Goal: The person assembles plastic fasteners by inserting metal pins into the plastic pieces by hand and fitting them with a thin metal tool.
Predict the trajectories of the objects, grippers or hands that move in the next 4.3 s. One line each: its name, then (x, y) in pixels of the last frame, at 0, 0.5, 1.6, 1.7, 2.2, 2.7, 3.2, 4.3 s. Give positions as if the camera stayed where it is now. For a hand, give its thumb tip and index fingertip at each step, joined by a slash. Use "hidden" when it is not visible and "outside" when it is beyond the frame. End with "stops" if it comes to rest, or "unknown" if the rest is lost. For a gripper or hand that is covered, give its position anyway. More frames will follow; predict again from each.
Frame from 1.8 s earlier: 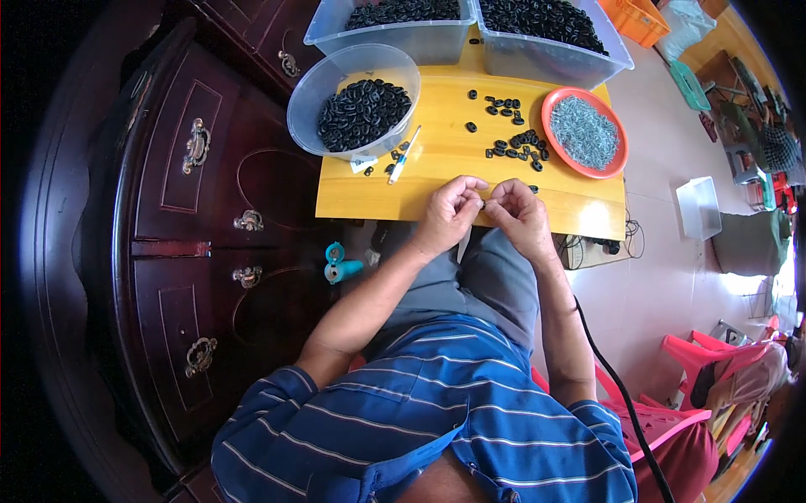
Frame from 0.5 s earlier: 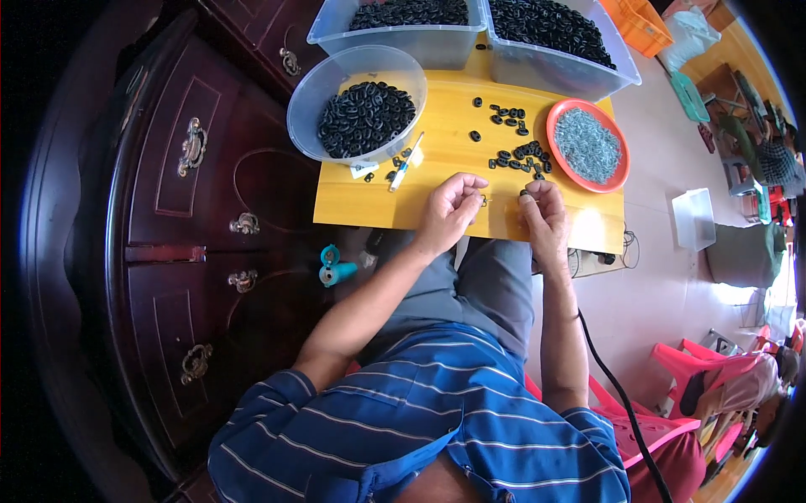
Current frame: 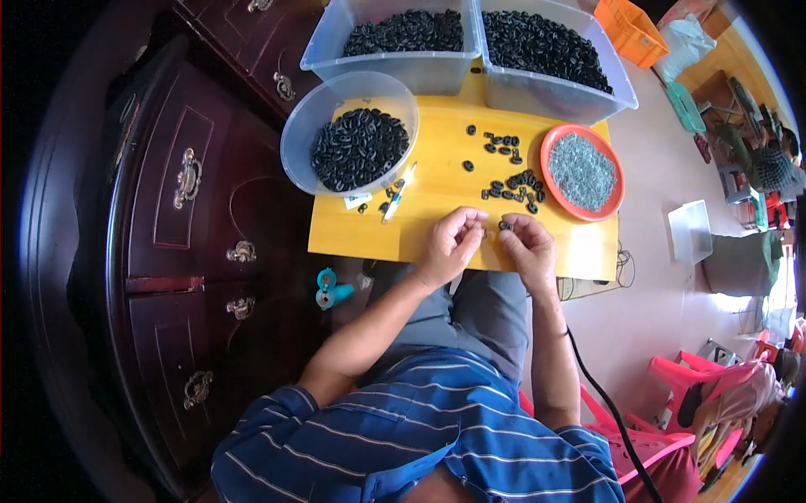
black oval plastic fastener shell: (504, 226) (507, 233) (507, 228) (508, 228) (517, 228) (534, 221) (536, 218) (517, 220)
right hand: (504, 233)/(506, 220) (512, 231)/(508, 233) (511, 232)/(509, 222) (512, 231)/(509, 222) (519, 228)/(517, 223) (530, 221)/(532, 212) (535, 219)/(529, 207) (516, 222)/(513, 213)

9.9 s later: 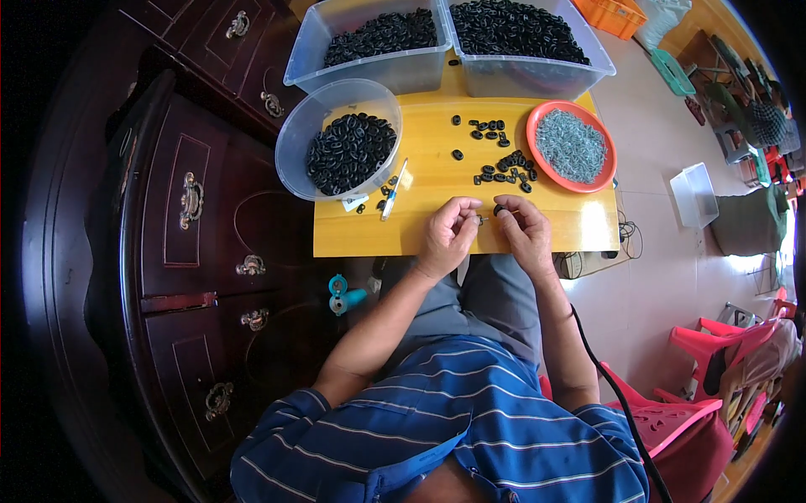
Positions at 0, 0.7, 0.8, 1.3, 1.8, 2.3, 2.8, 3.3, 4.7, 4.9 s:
black oval plastic fastener shell: (499, 210) (498, 209) (497, 211) (494, 213) (493, 213) (493, 213) (492, 213) (489, 216) stops
right hand: (502, 214)/(500, 202) (501, 213)/(506, 208) (501, 214)/(505, 211) (500, 214)/(502, 213) (499, 214)/(500, 214) (499, 213)/(501, 214) (498, 216)/(500, 214) (495, 218)/(498, 217) stops

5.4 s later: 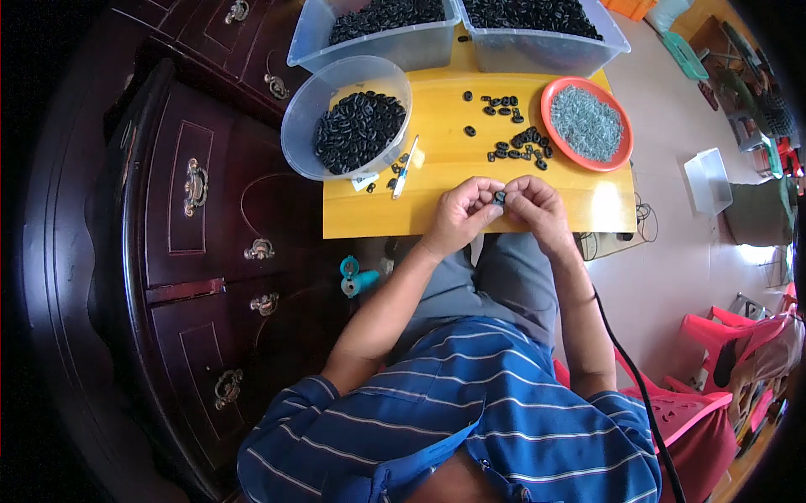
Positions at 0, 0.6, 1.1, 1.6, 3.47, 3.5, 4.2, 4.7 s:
left hand: (498, 210)/(500, 190) (500, 209)/(499, 191) (501, 213)/(502, 192) (504, 214)/(503, 195) (500, 212)/(503, 202) (499, 212)/(501, 203) (398, 41)/outside (535, 169)/(519, 85)
right hand: (511, 195)/(508, 193) (511, 194)/(508, 193) (510, 195)/(512, 191) (511, 198)/(513, 193) (510, 204)/(516, 201) (509, 206)/(515, 203) (513, 203)/(516, 200) (596, 170)/(539, 126)

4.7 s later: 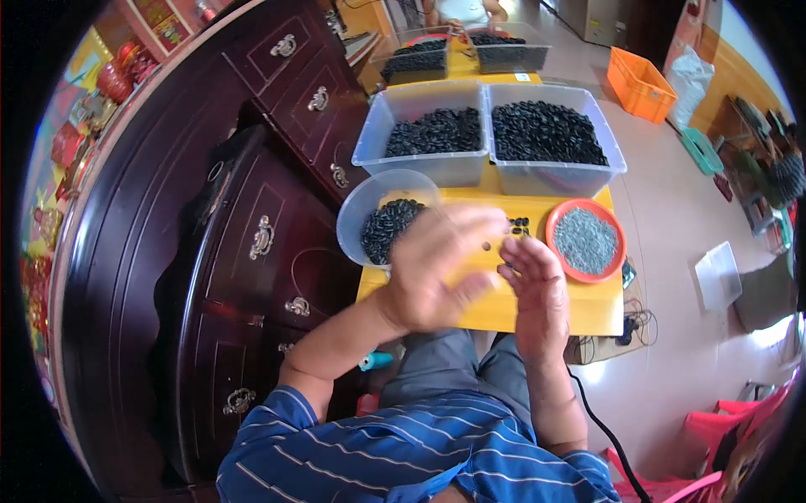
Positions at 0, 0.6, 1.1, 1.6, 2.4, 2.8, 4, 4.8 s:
left hand: (495, 277)/(496, 225) (532, 349)/(552, 277) (410, 427)/(401, 469) (497, 289)/(543, 302) outside unknown
right hand: (557, 279)/(524, 247) (533, 320)/(504, 258) (434, 431)/(412, 408) (488, 260)/(443, 274) outside unknown

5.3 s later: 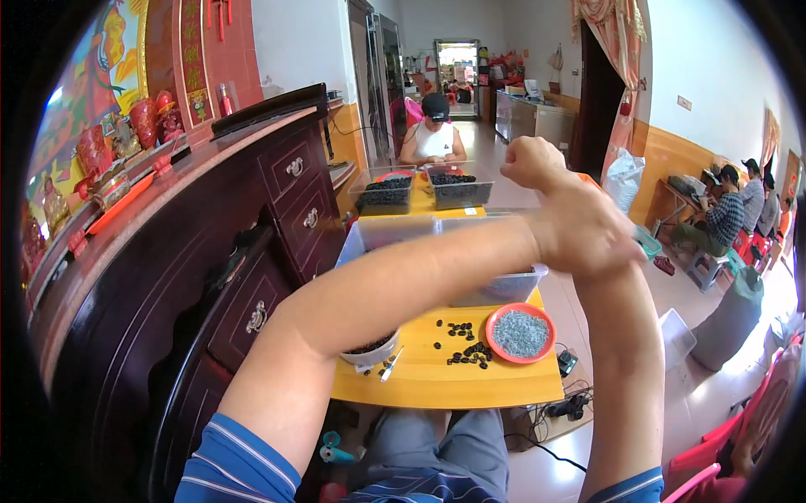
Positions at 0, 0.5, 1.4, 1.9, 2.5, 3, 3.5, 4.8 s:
left hand: (628, 267)/(613, 257) (592, 275)/(577, 270) (428, 385)/(479, 391) (466, 478)/(481, 475) (433, 458)/(440, 456) (445, 374)/(445, 363) (451, 369)/(451, 359) (438, 413)/(438, 405)
right hand: (509, 167)/(512, 163) (454, 181)/(432, 187) (482, 323)/(422, 346) (314, 449)/(315, 444) (430, 426)/(417, 419) (479, 374)/(477, 371) (478, 376)/(477, 373) (520, 346)/(524, 342)

